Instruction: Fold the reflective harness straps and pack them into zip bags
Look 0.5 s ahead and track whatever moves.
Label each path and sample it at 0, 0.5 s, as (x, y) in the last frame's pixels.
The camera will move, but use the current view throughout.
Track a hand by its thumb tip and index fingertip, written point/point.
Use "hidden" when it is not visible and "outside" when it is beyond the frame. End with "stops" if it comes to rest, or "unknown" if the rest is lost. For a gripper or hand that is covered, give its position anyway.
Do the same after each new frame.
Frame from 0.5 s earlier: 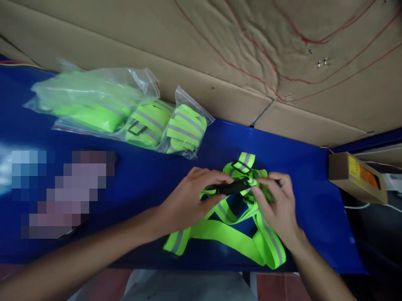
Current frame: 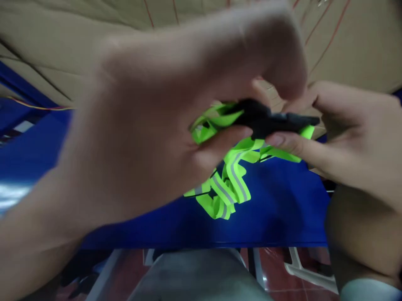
neon green reflective harness with black buckle: (236, 159) (237, 125)
right hand: (273, 142)/(279, 129) (307, 109)/(294, 84)

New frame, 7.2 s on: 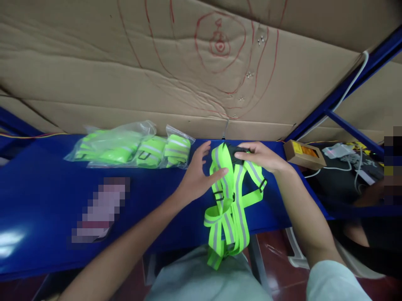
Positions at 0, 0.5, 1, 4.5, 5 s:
neon green reflective harness with black buckle: (231, 199) (236, 210) (236, 215) (209, 210) (206, 221)
left hand: (225, 170)/(211, 145) (224, 182)/(233, 167) (217, 179)/(220, 174) unknown
right hand: (234, 157)/(232, 158) (234, 172)/(235, 169) (228, 180)/(231, 175) (388, 193)/(393, 190) outside

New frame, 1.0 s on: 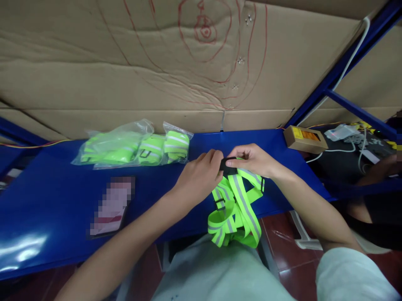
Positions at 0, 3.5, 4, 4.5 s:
neon green reflective harness with black buckle: (236, 201) (213, 200) (210, 209) (218, 209)
right hand: (225, 168)/(229, 164) (389, 167)/(393, 164) outside (309, 169)/(307, 160)

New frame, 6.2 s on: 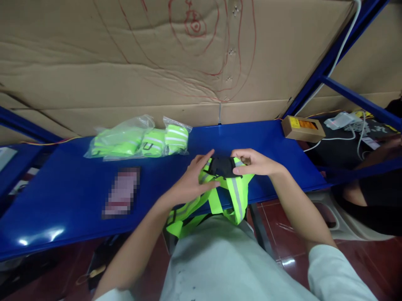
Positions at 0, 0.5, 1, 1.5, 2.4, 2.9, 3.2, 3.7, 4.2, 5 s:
neon green reflective harness with black buckle: (215, 191) (218, 195) (227, 191) (226, 176) (228, 173) (224, 172) (223, 173) (224, 175) (225, 174) (228, 175)
left hand: (218, 180)/(215, 149) (194, 188)/(191, 182) (145, 161)/(145, 163) (190, 150)/(189, 150) (195, 138)/(193, 133) (199, 127)/(203, 122) (202, 129)/(197, 122) (219, 126)/(215, 119) (225, 136)/(229, 137) (223, 135)/(223, 128)
right hand: (232, 173)/(236, 167) (260, 183)/(256, 179) (331, 179)/(311, 174) (247, 149)/(248, 150) (251, 137)/(259, 136) (247, 130)/(253, 123) (229, 128)/(231, 120) (222, 139)/(217, 136) (237, 154)/(224, 150) (226, 133)/(231, 136)

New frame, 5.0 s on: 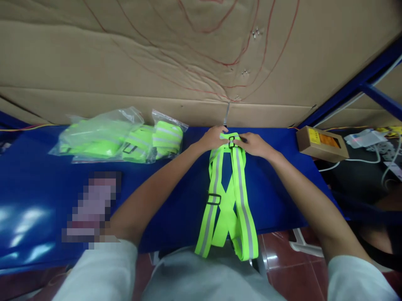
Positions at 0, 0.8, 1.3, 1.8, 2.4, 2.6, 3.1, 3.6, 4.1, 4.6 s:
neon green reflective harness with black buckle: (229, 191) (230, 193) (227, 194) (225, 189) (224, 190) (223, 185) (217, 188) (218, 179) (222, 170) (218, 172)
left hand: (227, 141)/(229, 133) (232, 144)/(227, 141) (229, 149)/(226, 148) (228, 143)/(228, 139) (217, 154)/(210, 133) (212, 157)/(211, 137) (202, 170)/(221, 157) (227, 201)/(226, 174) (200, 205)/(218, 193) (213, 193)/(210, 181)
right hand: (231, 141)/(237, 144) (233, 148)/(236, 145) (233, 155)/(236, 152) (233, 145)/(232, 140) (234, 149)/(233, 146) (234, 143)/(239, 137) (232, 144)/(235, 140) (237, 140)/(238, 137) (251, 144)/(255, 140) (252, 143)/(256, 140)

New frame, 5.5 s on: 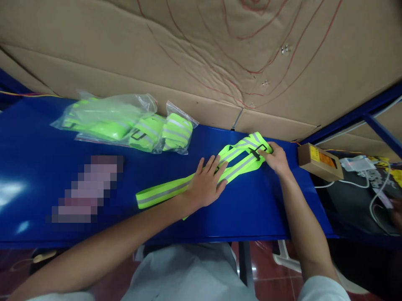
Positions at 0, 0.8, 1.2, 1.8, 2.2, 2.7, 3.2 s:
neon green reflective harness with black buckle: (225, 167) (224, 167) (225, 166) (224, 170) (224, 171) (219, 178) (219, 177)
left hand: (226, 180)/(227, 164) (226, 180)/(222, 167) (227, 179)/(218, 163) (223, 178)/(222, 166) (222, 178)/(226, 161) (235, 163)/(240, 150) (237, 156)/(243, 151)
right hand: (258, 152)/(262, 147) (255, 156)/(256, 150) (259, 153)/(262, 149) (252, 158)/(251, 152) (249, 163)/(245, 156) (246, 165)/(243, 161) (243, 163)/(244, 157)

